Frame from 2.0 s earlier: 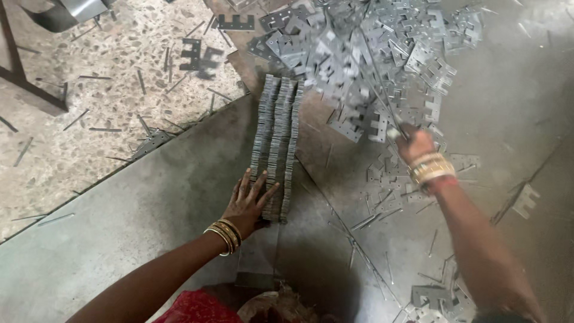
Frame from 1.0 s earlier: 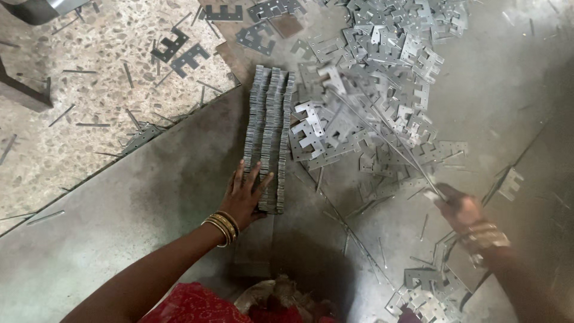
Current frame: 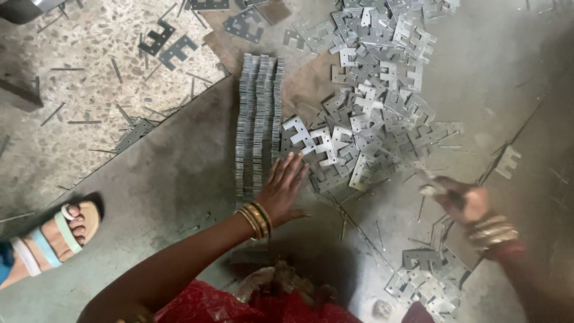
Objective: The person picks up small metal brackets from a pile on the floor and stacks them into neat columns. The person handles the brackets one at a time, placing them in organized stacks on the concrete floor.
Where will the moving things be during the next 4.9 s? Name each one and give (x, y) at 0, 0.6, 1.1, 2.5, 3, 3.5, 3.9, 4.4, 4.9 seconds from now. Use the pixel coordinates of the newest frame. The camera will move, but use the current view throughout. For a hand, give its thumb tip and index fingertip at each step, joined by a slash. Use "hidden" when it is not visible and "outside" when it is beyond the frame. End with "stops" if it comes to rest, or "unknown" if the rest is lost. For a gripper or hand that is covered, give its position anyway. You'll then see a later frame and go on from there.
long bent metal wire rod: (395, 157) (433, 84) (404, 92) (481, 225) stops
bunch of E-shaped metal brackets: hidden hidden hidden (315, 172) (336, 169) (343, 151) (361, 163) (357, 169) (304, 186)
left hand: (309, 218)/(304, 164) (320, 212)/(305, 168) (345, 221)/(332, 175) (329, 175)/(318, 167) (341, 168)/(341, 161) (349, 146)/(350, 139) (350, 161)/(354, 151) (328, 151)/(340, 155) (296, 160)/(314, 160)
right hand: (448, 196)/(437, 185) (442, 134)/(455, 116) (401, 147)/(404, 133) (377, 228)/(362, 216) (382, 195)/(377, 184) (394, 162)/(396, 150) (374, 169)/(377, 157) (366, 191)/(371, 175) (323, 219)/(346, 203)

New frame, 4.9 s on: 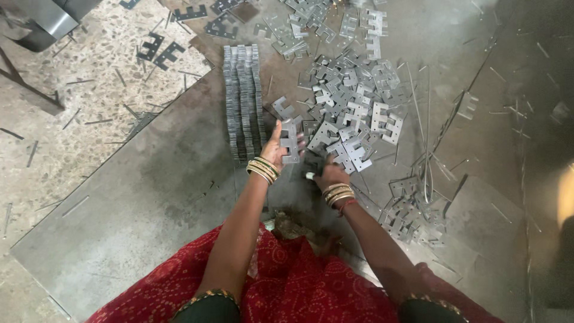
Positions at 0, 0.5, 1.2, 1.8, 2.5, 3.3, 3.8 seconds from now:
bunch of E-shaped metal brackets: (290, 144) (296, 156) (303, 154) (305, 163) (299, 159) (298, 161) (305, 158)
left hand: (278, 119)/(296, 122) (280, 128)/(306, 139) (288, 131)/(306, 139) (286, 135)/(312, 144) (282, 132)/(306, 139) (278, 133)/(305, 146) (288, 134)/(308, 144)
right hand: (312, 174)/(330, 157) (328, 158)/(332, 139) (340, 141)/(348, 129) (334, 151)/(344, 141) (332, 153)/(335, 142) (341, 146)/(332, 134) (337, 171)/(330, 159)

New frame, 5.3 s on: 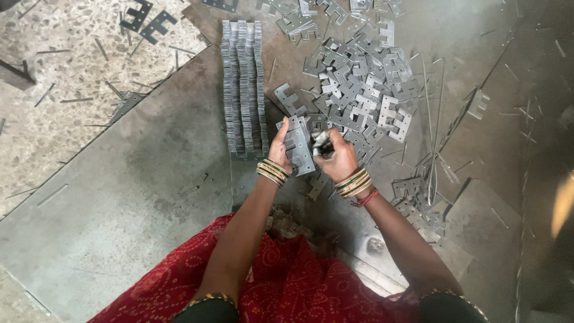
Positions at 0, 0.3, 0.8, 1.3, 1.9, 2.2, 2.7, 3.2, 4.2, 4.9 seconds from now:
bunch of E-shaped metal brackets: (299, 146) (299, 147) (299, 153) (300, 153) (297, 155) (300, 154) (297, 155) (298, 155) (306, 157) (305, 157)
left hand: (285, 118)/(303, 124) (274, 119)/(309, 126) (281, 125)/(307, 140) (281, 126)/(309, 139) (273, 127)/(306, 139) (281, 127)/(308, 142) (277, 129)/(308, 143) (277, 128)/(308, 142) (289, 130)/(310, 139) (298, 134)/(310, 143)
right hand: (316, 151)/(322, 139) (362, 152)/(366, 135) (343, 123)/(344, 118) (355, 149)/(361, 137) (358, 119)/(372, 110) (355, 126)/(360, 111) (361, 110)/(347, 86) (355, 140)/(354, 118) (360, 151)/(358, 133) (350, 145)/(350, 137)

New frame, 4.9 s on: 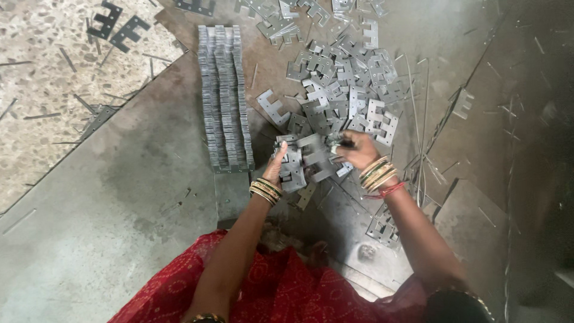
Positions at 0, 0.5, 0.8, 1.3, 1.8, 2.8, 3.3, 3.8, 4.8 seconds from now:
left hand: (283, 142)/(296, 150) (276, 140)/(294, 149) (281, 142)/(295, 145) (280, 140)/(293, 149) (278, 139)/(288, 141) (269, 139)/(286, 146) (273, 140)/(291, 145) (279, 140)/(294, 147) (295, 145)/(306, 148)
right hand: (337, 151)/(337, 142) (337, 154)/(339, 145) (321, 154)/(318, 148) (312, 130)/(325, 114) (315, 141)/(313, 127) (298, 126)/(322, 111) (323, 132)/(325, 127) (348, 140)/(355, 135) (350, 152)/(355, 135)

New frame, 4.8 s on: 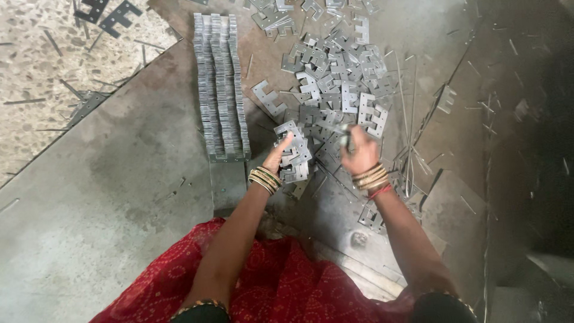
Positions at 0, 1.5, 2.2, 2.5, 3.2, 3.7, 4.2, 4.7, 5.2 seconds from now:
bunch of E-shaped metal brackets: (292, 153) (294, 156) (293, 156) (288, 156) (286, 157) (252, 176) (236, 169) stops
left hand: (290, 135)/(300, 139) (291, 141)/(301, 143) (288, 138)/(295, 138) (283, 135)/(292, 139) (297, 153)/(297, 146) (242, 191)/(248, 170) (225, 186)/(196, 151) (232, 171)/(198, 140) (231, 175)/(197, 139)
right hand: (343, 143)/(348, 126) (350, 134)/(355, 122) (378, 159)/(378, 149) (355, 157)/(344, 141) (325, 154)/(315, 128) (251, 189)/(252, 162) (253, 183)/(266, 148) (231, 164)/(238, 144) (272, 167)/(286, 139)

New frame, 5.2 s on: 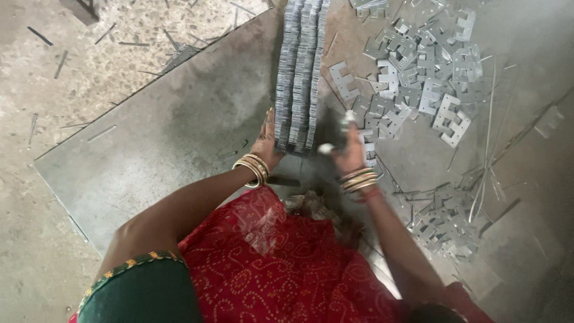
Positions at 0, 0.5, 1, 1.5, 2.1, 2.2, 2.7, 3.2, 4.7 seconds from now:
left hand: (287, 150)/(266, 108) (278, 153)/(267, 129) (278, 151)/(270, 139) (279, 151)/(274, 143) (278, 149)/(272, 139) (279, 148)/(273, 139) (279, 148)/(275, 140) (279, 152)/(275, 145) (341, 145)/(340, 137)
right hand: (328, 152)/(349, 127) (324, 161)/(328, 152) (311, 160)/(316, 154) (312, 163)/(319, 154) (310, 159)/(314, 153) (310, 160)/(314, 153) (329, 149)/(329, 137) (314, 155)/(319, 147) (355, 157)/(367, 146)

